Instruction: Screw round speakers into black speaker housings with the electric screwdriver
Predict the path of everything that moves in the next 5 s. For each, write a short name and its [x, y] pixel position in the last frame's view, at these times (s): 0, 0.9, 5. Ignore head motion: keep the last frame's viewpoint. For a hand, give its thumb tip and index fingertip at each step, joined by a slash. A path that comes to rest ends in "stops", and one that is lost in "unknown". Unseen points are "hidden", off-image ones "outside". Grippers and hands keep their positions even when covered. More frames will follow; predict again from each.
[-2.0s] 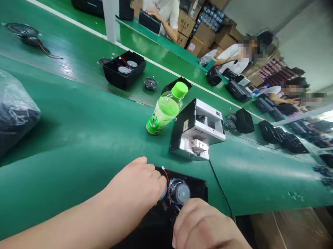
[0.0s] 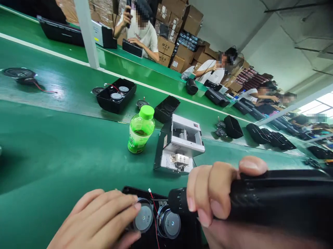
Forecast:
black electric screwdriver: [265, 201] [162, 191] hidden
black speaker housing: [156, 221] [143, 223] [149, 221]
left hand: [129, 221]/[136, 205] outside/[128, 187] outside/[132, 188]
right hand: outside/[250, 170] [171, 179]/[141, 184] unknown

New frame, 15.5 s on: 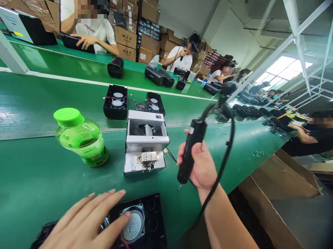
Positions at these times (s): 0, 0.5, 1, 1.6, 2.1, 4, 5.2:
black electric screwdriver: [191, 151] [227, 157] [248, 154] [178, 134] [200, 186] [195, 147] [205, 231]
black speaker housing: hidden hidden hidden [119, 227] [112, 236] [112, 234] [110, 239]
round speaker with wire: hidden hidden hidden [140, 220] [136, 226] [137, 222] [139, 220]
right hand: [194, 140]/[183, 135] [226, 160]/[208, 145] [317, 151]/[218, 129] [233, 139]/[159, 123] [146, 246]/[157, 151] unknown

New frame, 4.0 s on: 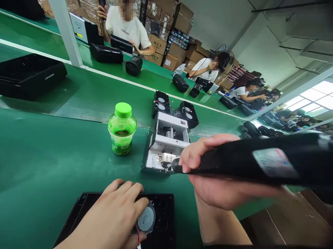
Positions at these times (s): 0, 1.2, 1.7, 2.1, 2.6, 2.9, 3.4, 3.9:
black electric screwdriver: [247, 160] [231, 241] outside outside [236, 157] [228, 163] [178, 197] [171, 195]
black speaker housing: [125, 220] [122, 224] [123, 229] [124, 225] [123, 222] [127, 223] stops
round speaker with wire: [145, 217] [146, 216] [145, 219] [145, 219] [142, 220] [140, 218] [133, 219] [135, 220]
left hand: [132, 234]/[143, 213] [129, 233]/[145, 212] [131, 235]/[144, 214] [132, 236]/[144, 213] [144, 236]/[138, 227] [132, 240]/[135, 225] [141, 248]/[139, 221] outside/[140, 219]

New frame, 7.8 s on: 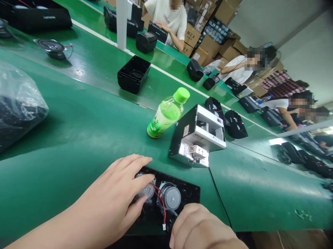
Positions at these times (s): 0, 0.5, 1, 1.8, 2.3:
black electric screwdriver: [171, 220] [330, 163] [308, 188] [224, 161] [244, 161]
left hand: [139, 188]/[152, 181] [133, 188]/[147, 174] [129, 190]/[145, 179] [133, 190]/[149, 181] [131, 192]/[149, 181]

